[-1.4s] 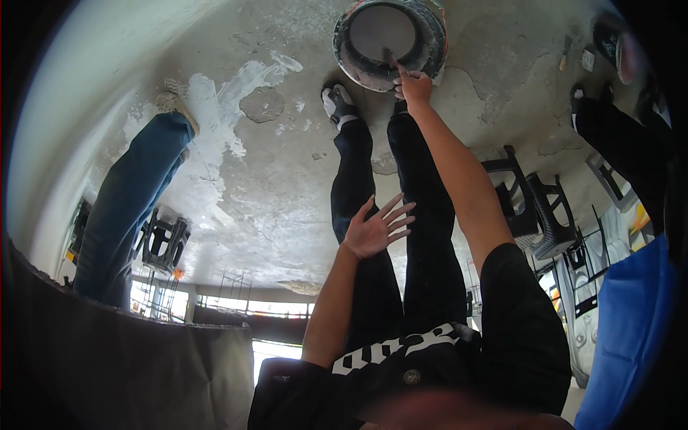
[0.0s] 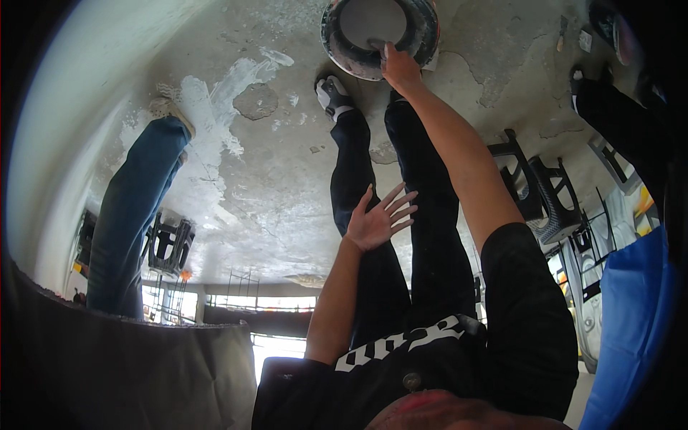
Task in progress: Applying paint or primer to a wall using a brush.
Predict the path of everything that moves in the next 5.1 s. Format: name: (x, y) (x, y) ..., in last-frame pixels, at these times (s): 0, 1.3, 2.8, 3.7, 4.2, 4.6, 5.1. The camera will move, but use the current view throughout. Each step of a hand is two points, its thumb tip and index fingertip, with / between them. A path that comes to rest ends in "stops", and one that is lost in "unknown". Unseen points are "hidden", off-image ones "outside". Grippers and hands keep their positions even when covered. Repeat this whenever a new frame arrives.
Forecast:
paintbrush with pink handle: (382, 47) (393, 58) (399, 53) (382, 50) (392, 37) (392, 32) (380, 54)
right hand: (386, 61)/(393, 49) (396, 70)/(401, 77) (392, 68)/(405, 74) (391, 59)/(396, 57) (399, 42)/(402, 39) (396, 52)/(398, 49) (387, 60)/(394, 65)

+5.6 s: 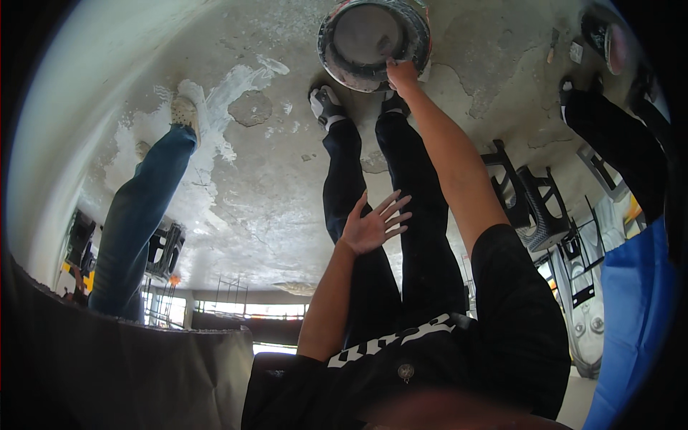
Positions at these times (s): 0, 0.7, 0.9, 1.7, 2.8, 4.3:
paintbrush with pink handle: (387, 54) (363, 62) (372, 58) (383, 58) (381, 55) (382, 73)
right hand: (388, 58)/(390, 67) (375, 73)/(372, 79) (382, 66)/(377, 73) (386, 60)/(390, 69) (374, 64)/(380, 67) (382, 84)/(393, 87)

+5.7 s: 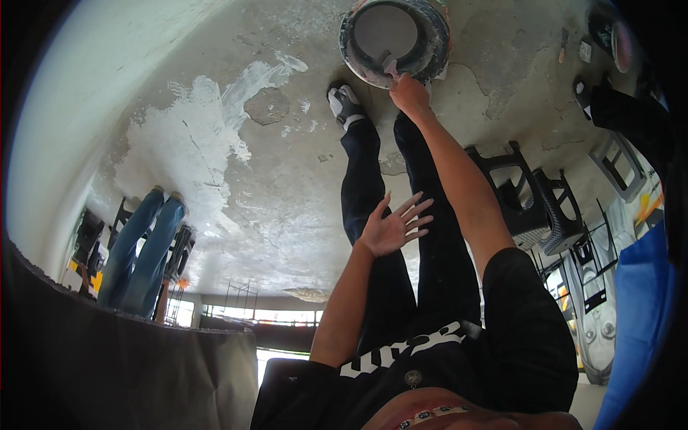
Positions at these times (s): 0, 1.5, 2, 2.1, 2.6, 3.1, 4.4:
paintbrush with pink handle: (390, 67) (390, 63) (378, 69) (378, 71) (380, 62) (389, 68) (440, 87)
right hand: (391, 79)/(401, 85) (387, 78)/(391, 85) (376, 82)/(379, 91) (376, 83)/(380, 93) (376, 78)/(381, 88) (390, 86)/(393, 91) (461, 100)/(442, 106)

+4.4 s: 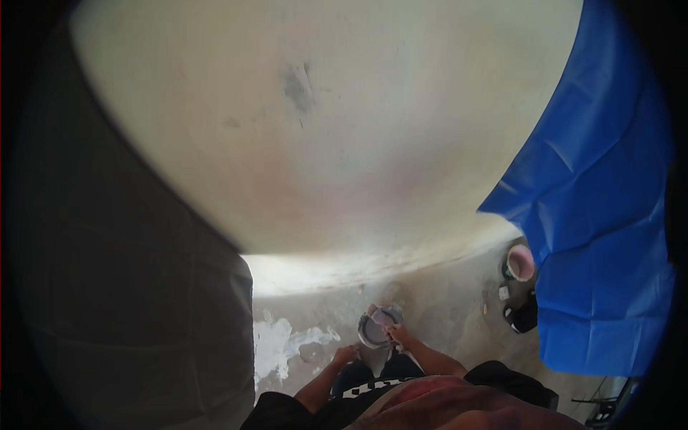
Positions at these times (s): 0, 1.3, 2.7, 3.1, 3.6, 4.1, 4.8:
paintbrush with pink handle: (384, 321) (406, 65) (396, 173) (421, 73) (428, 74) (444, 74) (449, 150)
left hand: (362, 349)/(361, 347) outside outside outside outside outside (197, 1)/outside
right hand: (389, 323)/(386, 328) (426, 91)/(423, 92) (392, 190)/(391, 207) (414, 98)/(409, 122) (422, 100)/(409, 121) (445, 98)/(433, 123) (445, 170)/(434, 192)

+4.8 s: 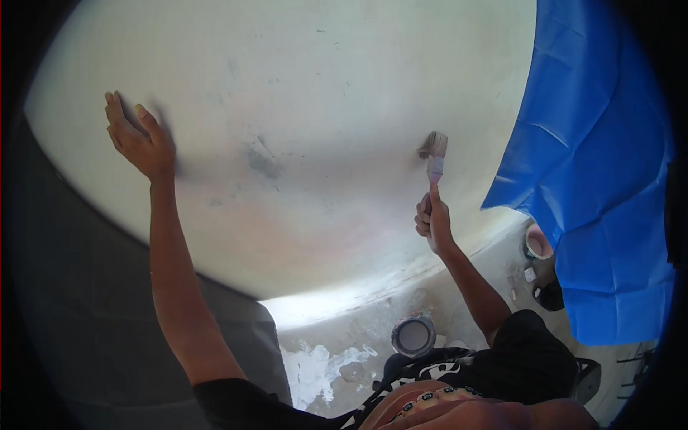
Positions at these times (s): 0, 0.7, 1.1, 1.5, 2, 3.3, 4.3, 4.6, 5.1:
paintbrush with pink handle: (435, 169) (452, 47) (421, 199) (409, 181) (428, 138) (322, 243) (346, 264) (411, 216) (439, 180)
left hand: (144, 104)/(118, 91) (145, 106)/(119, 94) (146, 108)/(117, 97) (141, 107)/(113, 97) (140, 114)/(115, 104) (149, 115)/(118, 107) (145, 122)/(125, 108) (143, 124)/(124, 110) (140, 131)/(124, 112)
right hand: (436, 190)/(429, 215) (452, 65)/(455, 87) (421, 212)/(417, 235) (414, 178)/(424, 178) (436, 145)/(432, 160) (336, 244)/(335, 260) (363, 257)/(365, 266) (434, 210)/(433, 220) (437, 196)/(430, 213)

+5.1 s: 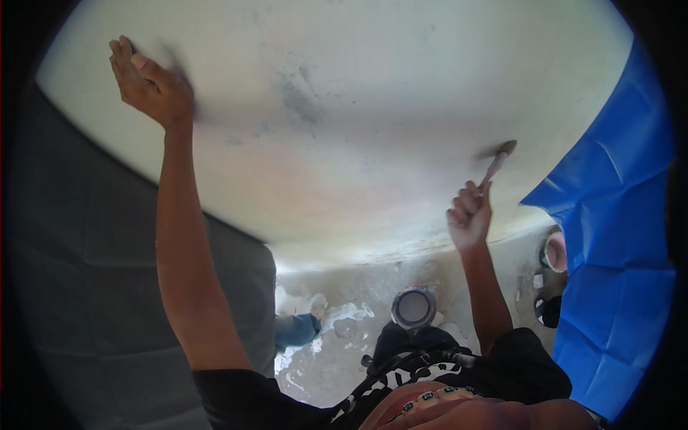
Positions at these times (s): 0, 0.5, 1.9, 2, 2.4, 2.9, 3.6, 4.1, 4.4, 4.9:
paintbrush with pink handle: (496, 166) (330, 220) (402, 152) (404, 152) (353, 155) (349, 153) (336, 105) (320, 121) (336, 152) (321, 135)
left hand: (141, 54)/(127, 34) (140, 54)/(124, 33) (174, 46)/(139, 35) (175, 43)/(137, 31) (181, 51)/(144, 36) (194, 48)/(156, 28) (184, 54)/(144, 38) stops
right hand: (489, 183)/(477, 199) (346, 224)/(351, 235) (413, 183)/(403, 207) (404, 184)/(393, 206) (369, 176)/(365, 203) (357, 182)/(355, 207) (346, 145)/(344, 182) (332, 152)/(330, 186) (337, 184)/(338, 211) (332, 171)/(327, 203)

